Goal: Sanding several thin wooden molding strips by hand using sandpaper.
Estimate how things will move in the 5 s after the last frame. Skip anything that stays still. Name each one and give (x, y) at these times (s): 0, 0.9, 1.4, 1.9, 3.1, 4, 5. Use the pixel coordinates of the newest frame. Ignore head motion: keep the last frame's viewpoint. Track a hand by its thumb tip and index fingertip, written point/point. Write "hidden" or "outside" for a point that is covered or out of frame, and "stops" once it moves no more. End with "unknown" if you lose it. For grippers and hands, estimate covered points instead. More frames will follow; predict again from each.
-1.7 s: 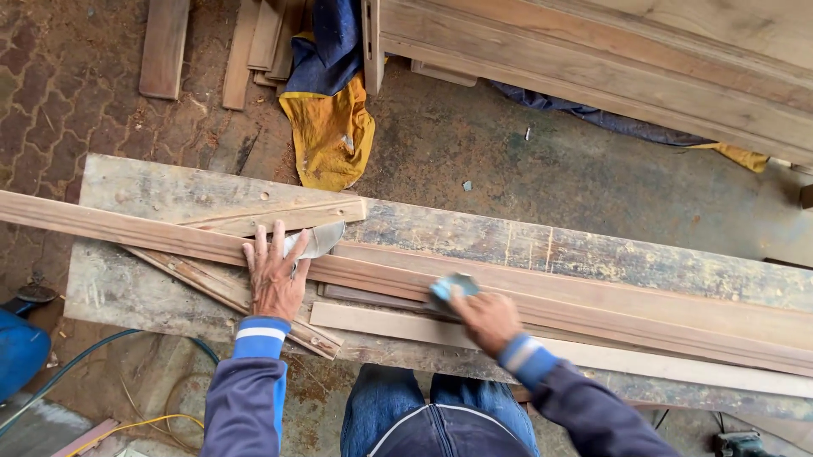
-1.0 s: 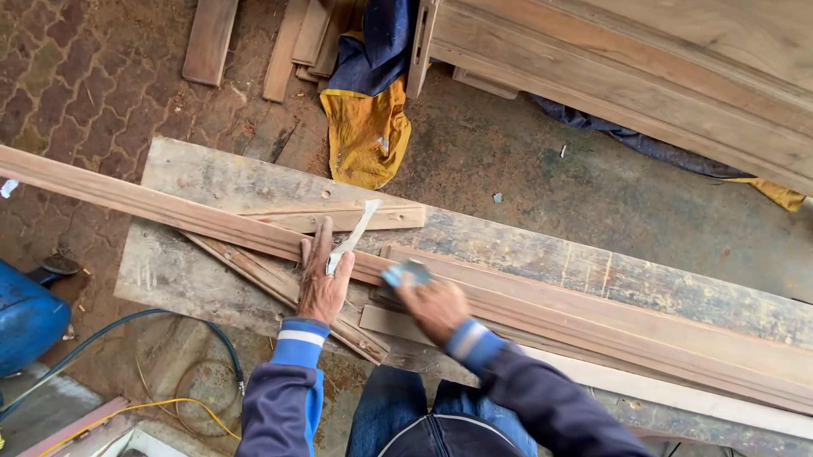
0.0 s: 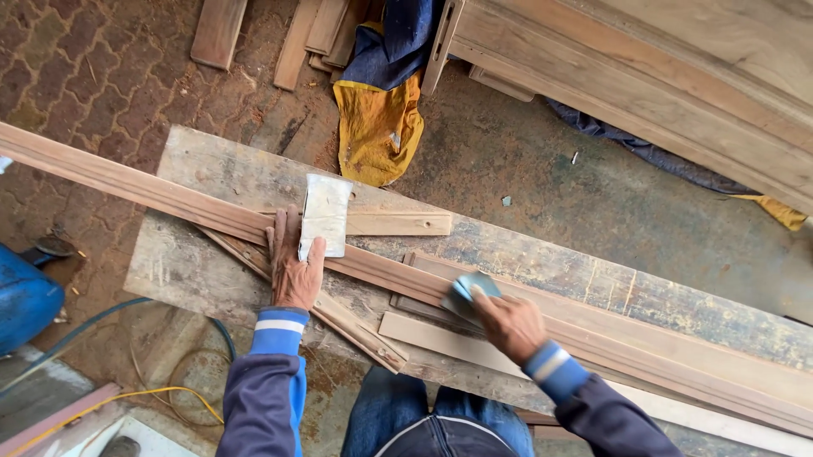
long grooved wooden molding strip: (603, 352) (594, 347) (622, 348) (618, 341) (631, 340) (614, 348) (564, 342)
folded blue sandpaper: (471, 293) (372, 257) (563, 320) (467, 293) (573, 299) (420, 269) (402, 276)
white sandpaper sheet: (325, 217) (306, 214) (301, 211) (320, 217) (299, 228) (310, 213) (263, 200)
left hand: (321, 240)/(298, 207) (309, 238)/(298, 213) (303, 231)/(304, 219) (310, 237)/(304, 219) (301, 246)/(296, 237) (304, 235)/(289, 211) (263, 215)/(242, 193)
right hand: (484, 313)/(473, 288) (380, 278)/(376, 259) (574, 340)/(567, 316) (484, 312)/(474, 290) (582, 314)/(585, 305) (429, 296)/(424, 286) (421, 296)/(399, 278)

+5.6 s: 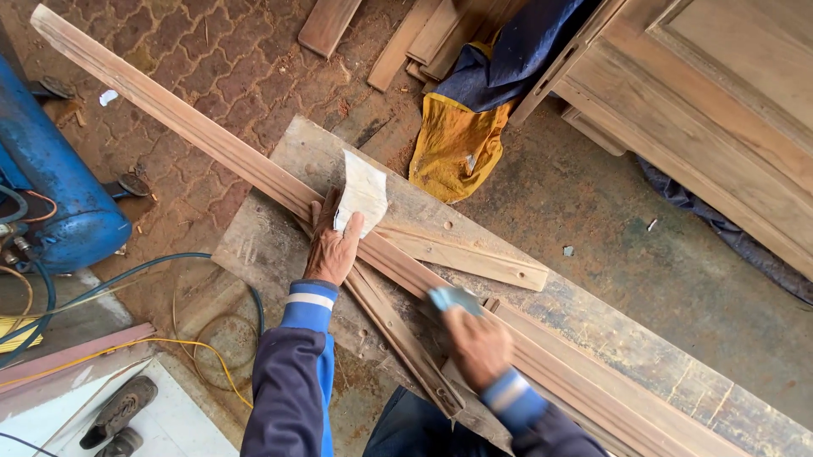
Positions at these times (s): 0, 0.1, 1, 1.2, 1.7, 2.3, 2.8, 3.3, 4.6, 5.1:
long grooved wooden molding strip: (622, 425) (624, 429) (609, 414) (605, 410) (600, 411) (607, 410) (649, 430) (658, 432) (654, 444) (667, 448)
folded blue sandpaper: (453, 302) (411, 273) (445, 287) (398, 256) (427, 274) (452, 289) (558, 368) (529, 349) (519, 333) (613, 403)
white sandpaper sheet: (362, 194) (362, 194) (364, 198) (363, 196) (364, 197) (365, 194) (367, 193) (368, 189) (364, 184) (399, 264)
left hand: (360, 215)/(343, 188) (359, 215)/(348, 191) (361, 216)/(351, 188) (362, 216)/(352, 186) (363, 218)/(351, 187) (365, 215)/(352, 185) (366, 214)/(353, 184) (367, 211)/(355, 182) (363, 210)/(350, 183) (393, 295)/(399, 252)
right hand: (462, 325)/(456, 311) (429, 304)/(418, 286) (449, 306)/(448, 302) (414, 284)/(408, 276) (429, 293)/(428, 292) (453, 317)/(454, 302) (563, 385)/(562, 382) (533, 370)/(528, 353) (525, 357)/(525, 350) (611, 409)/(624, 422)

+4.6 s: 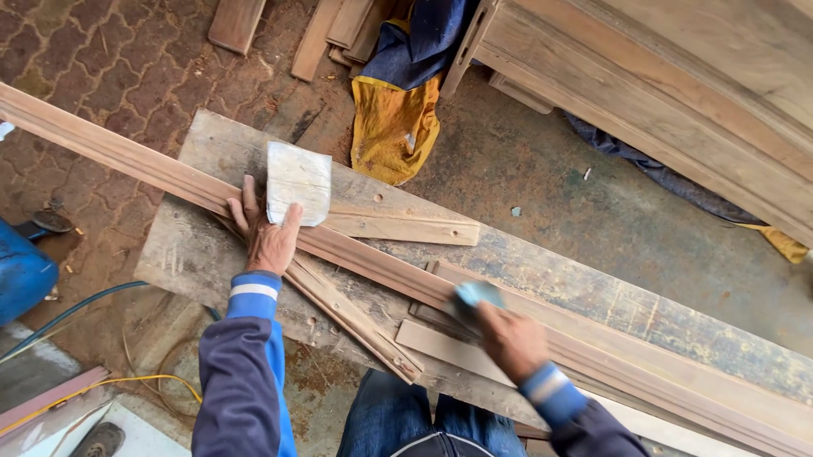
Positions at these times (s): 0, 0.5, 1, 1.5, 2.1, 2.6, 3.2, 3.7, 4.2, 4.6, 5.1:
long grooved wooden molding strip: (610, 374) (628, 375) (614, 361) (625, 374) (619, 369) (569, 369) (558, 336) (529, 320) (583, 347) (564, 339) (649, 376)
folded blue sandpaper: (476, 300) (576, 345) (588, 342) (581, 340) (610, 359) (508, 334) (602, 348) (670, 377) (678, 384) (765, 428) (762, 417)
white sandpaper sheet: (297, 184) (348, 257) (403, 264) (349, 225) (420, 257) (365, 264) (459, 261) (450, 261) (563, 317) (538, 309) (533, 315)
left hand: (300, 211)/(283, 186) (349, 288)/(344, 246) (452, 288)/(427, 259) (397, 242)/(369, 218) (469, 288)/(455, 255) (426, 287)/(424, 260) (456, 300)/(467, 272) (462, 303)/(471, 275) (555, 352)/(574, 325) (533, 342)/(552, 315) unknown
right hand: (486, 320)/(484, 314) (575, 351)/(588, 360) (588, 349)/(601, 355) (583, 348)/(595, 354) (609, 363)/(621, 366) (513, 357)/(510, 346) (600, 356)/(601, 347) (667, 383)/(668, 390) (673, 398)/(678, 397) (769, 430)/(768, 429) (764, 420)/(771, 416)

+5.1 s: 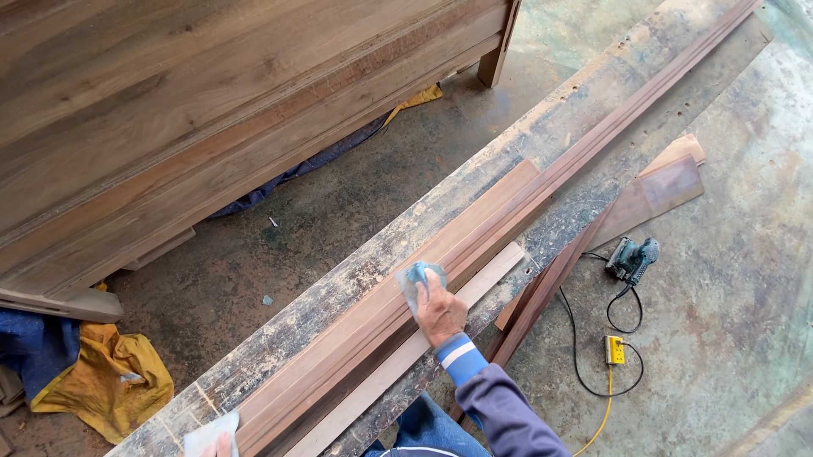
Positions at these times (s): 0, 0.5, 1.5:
long grooved wooden molding strip: (299, 390) (301, 393) (270, 411)
folded blue sandpaper: (420, 282) (392, 306) (342, 377)
right hand: (420, 283)/(427, 271) (390, 309)/(394, 299) (346, 386)/(345, 377)

